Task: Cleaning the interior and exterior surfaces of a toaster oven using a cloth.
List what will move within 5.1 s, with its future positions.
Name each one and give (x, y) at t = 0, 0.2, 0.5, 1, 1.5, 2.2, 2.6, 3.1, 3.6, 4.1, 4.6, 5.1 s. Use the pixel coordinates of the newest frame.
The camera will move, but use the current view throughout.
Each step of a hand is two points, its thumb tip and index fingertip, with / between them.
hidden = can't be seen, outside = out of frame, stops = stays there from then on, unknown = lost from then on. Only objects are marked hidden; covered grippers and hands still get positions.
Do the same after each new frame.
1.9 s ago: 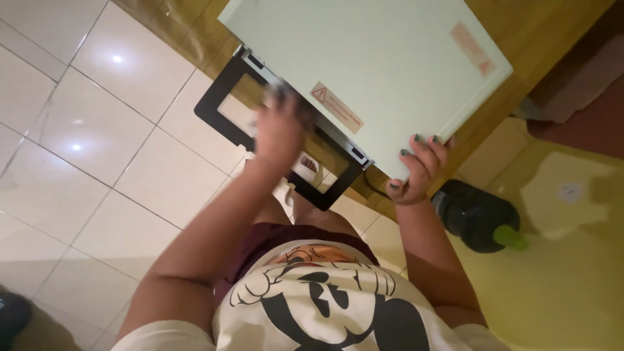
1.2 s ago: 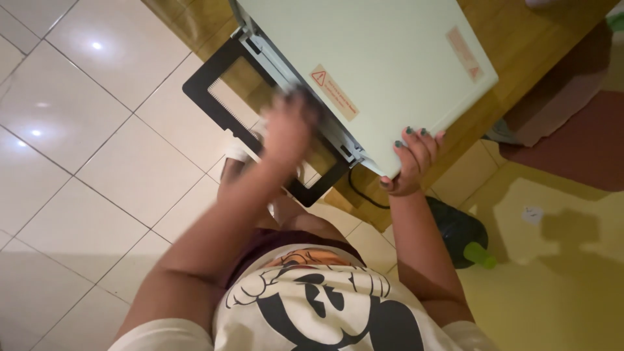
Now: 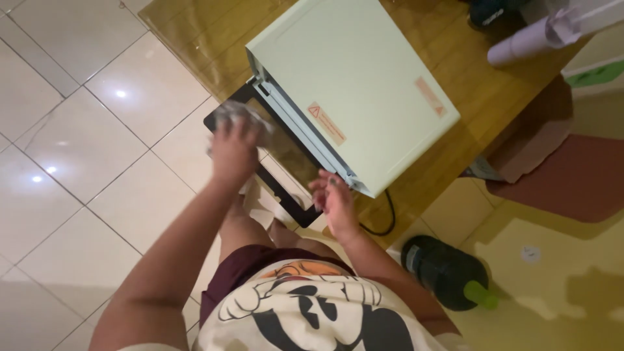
checkered cloth: (244, 121) (297, 190) (262, 189) (210, 138) (201, 118) (175, 118) (122, 113) (101, 81) (173, 89) (258, 117) hidden hidden
ridged metal baking tray: hidden hidden hidden (287, 122) (293, 125) (264, 144) (224, 149) (147, 6) (210, 23) (223, 22) stops
left hand: (249, 146)/(258, 121) (289, 216)/(308, 197) (253, 197)/(264, 183) (197, 134)/(201, 95) (200, 91)/(210, 94) (197, 105)/(213, 97) (139, 115)/(164, 109) (90, 55)/(117, 47) (172, 57)/(180, 54) (249, 126)/(264, 123) (313, 96)/(328, 72) (296, 108)/(302, 102)
right hand: (326, 188)/(318, 178) (340, 158)/(330, 155) (345, 155)/(336, 152) (339, 145)/(328, 141) (311, 157)/(306, 156) (270, 197)/(265, 194) (242, 220)/(244, 215) (265, 200)/(261, 196) (273, 200)/(269, 195) (338, 203)/(343, 197) (327, 155)/(378, 141) (337, 161)/(347, 157)

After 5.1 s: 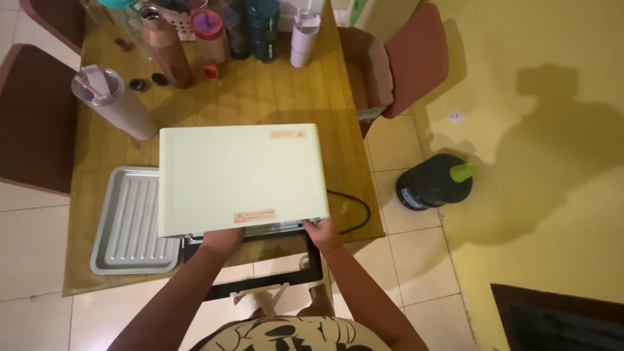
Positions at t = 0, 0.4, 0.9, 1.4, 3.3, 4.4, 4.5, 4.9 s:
checkered cloth: hidden hidden hidden (284, 234) hidden (247, 251) (236, 240) (231, 246)
wire oven rack: (263, 232) (260, 233) (255, 238) (254, 245) (257, 236) (250, 244) (255, 244) (249, 244)
left hand: (241, 217)/(241, 208) (245, 228)/(245, 222) (263, 223)/(265, 214) (281, 243)/(287, 225) (266, 191)/(273, 183) (243, 263)/(260, 253) (238, 251)/(252, 240) (229, 229)/(235, 220)
right hand: (301, 216)/(303, 207) (305, 226)/(308, 214) (311, 230)/(322, 222) (312, 230)/(310, 230) (298, 248)/(308, 229) (294, 254)/(308, 254) stops

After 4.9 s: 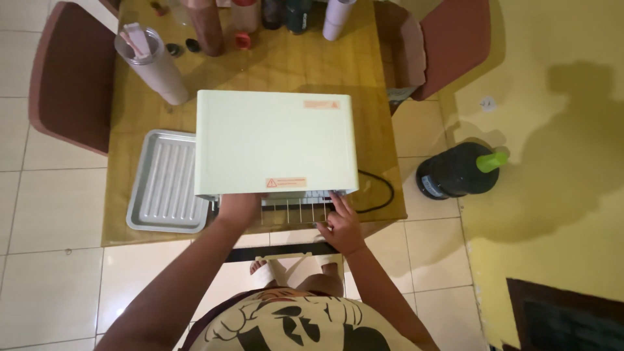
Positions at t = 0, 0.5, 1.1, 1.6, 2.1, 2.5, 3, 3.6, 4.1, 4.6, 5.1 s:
checkered cloth: (259, 210) (252, 217) (243, 225) (262, 214) (281, 203) (295, 203) (311, 202) (323, 201) (280, 193) (323, 218) (214, 213)
wire oven rack: (275, 212) (277, 210) (274, 210) (276, 208) (291, 206) (287, 204) (266, 205) (277, 204) (289, 205) (279, 210) (278, 208)
left hand: (257, 195)/(262, 187) (252, 190)/(261, 175) (246, 236)/(249, 213) (268, 160)/(263, 145) (275, 219)/(288, 208) (300, 174)/(303, 159) (305, 216)/(316, 204) (324, 221)/(334, 208) (281, 197)/(293, 188) (315, 240)/(332, 231) (225, 237)/(227, 229)
right hand: (318, 224)/(334, 227) (319, 224)/(335, 227) (318, 223)/(333, 229) (321, 222)/(332, 226) (321, 220)/(331, 220) (324, 220)/(332, 220) (324, 221)/(333, 219) (325, 221)/(332, 214) (325, 219)/(333, 217) (331, 218)/(345, 199) (332, 218)/(335, 210)

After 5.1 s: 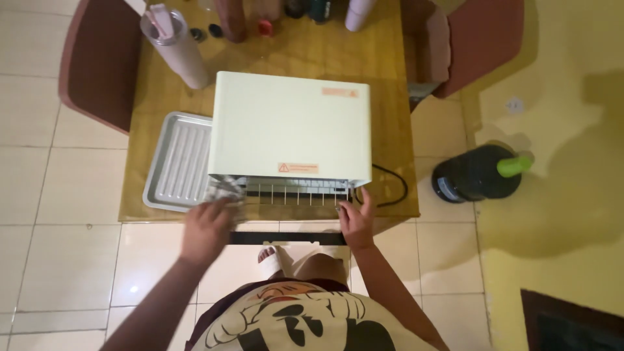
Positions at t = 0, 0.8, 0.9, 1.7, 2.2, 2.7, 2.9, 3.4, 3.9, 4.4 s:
checkered cloth: (224, 195) (235, 193) (286, 189) (334, 186) (316, 186) (297, 186) (289, 186) (241, 196) (324, 184) (318, 180)
wire oven rack: (287, 195) (295, 190) (304, 190) (281, 189) (301, 192) (302, 189) (308, 186) (296, 180) hidden hidden
left hand: (234, 219)/(235, 212) (249, 208)/(258, 186) (288, 202)/(303, 190) (342, 195)/(354, 183) (305, 179)/(303, 173) (293, 168)/(293, 163) (293, 196)/(299, 182) (257, 206)/(244, 196) (336, 201)/(340, 186) (329, 196)/(337, 174)
right hand: (341, 209)/(344, 201) (346, 192)/(340, 184) (344, 191)/(340, 187) (338, 194)/(335, 195) (341, 197)/(333, 192) (343, 197)/(335, 192) (341, 191)/(336, 187) (339, 176)/(331, 172) (368, 190)/(362, 191) (384, 161)/(384, 155)

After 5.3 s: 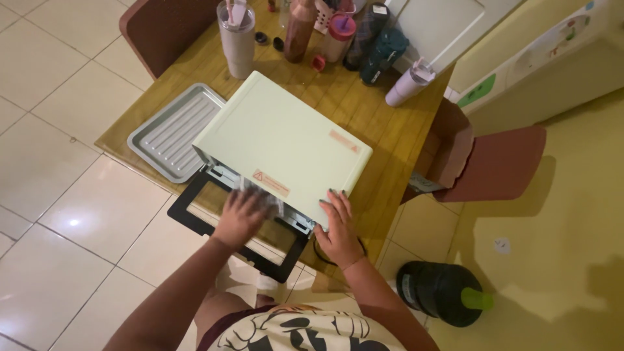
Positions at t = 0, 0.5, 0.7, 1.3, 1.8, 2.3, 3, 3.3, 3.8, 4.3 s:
checkered cloth: (259, 199) (245, 186) hidden hidden hidden hidden (259, 202) (249, 187) (281, 189) (267, 179)
left hand: (260, 217)/(275, 202) (263, 191)/(268, 174) (270, 177)/(271, 158) (254, 148)/(274, 142) (281, 164)/(290, 151) (264, 185)/(272, 177) (253, 222)/(260, 207) (246, 204)/(256, 185) (298, 207)/(300, 182) (288, 190)/(291, 173)
right hand: (318, 224)/(322, 204) (318, 224)/(322, 204) (317, 223)/(321, 203) (316, 221)/(320, 200) (318, 219)/(322, 199) (315, 209)/(326, 195) (309, 205)/(327, 192) (306, 201)/(325, 189) (302, 200)/(322, 187) (299, 199)/(319, 187)

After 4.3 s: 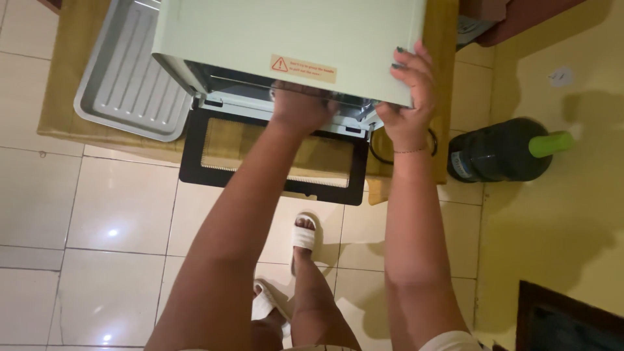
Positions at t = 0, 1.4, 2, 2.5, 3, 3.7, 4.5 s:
checkered cloth: (302, 95) (300, 113) (341, 167) (220, 149) (196, 123) (278, 16) (428, 51)
black-framed glass oven door: (274, 154) (274, 154) (274, 154) (293, 150) (297, 121) (311, 109) hidden
left hand: (336, 99)/(329, 74) (322, 138)/(317, 109) (349, 200)/(356, 172) (227, 158)/(208, 141) (186, 125)/(178, 117) (276, 43)/(279, 6) (426, 90)/(447, 68)
right hand: (374, 101)/(393, 72) (378, 101)/(394, 74) (373, 105)/(386, 78) (376, 169)/(365, 167) (387, 144)/(368, 154) (395, 120)/(385, 117) (450, 116)/(451, 111)

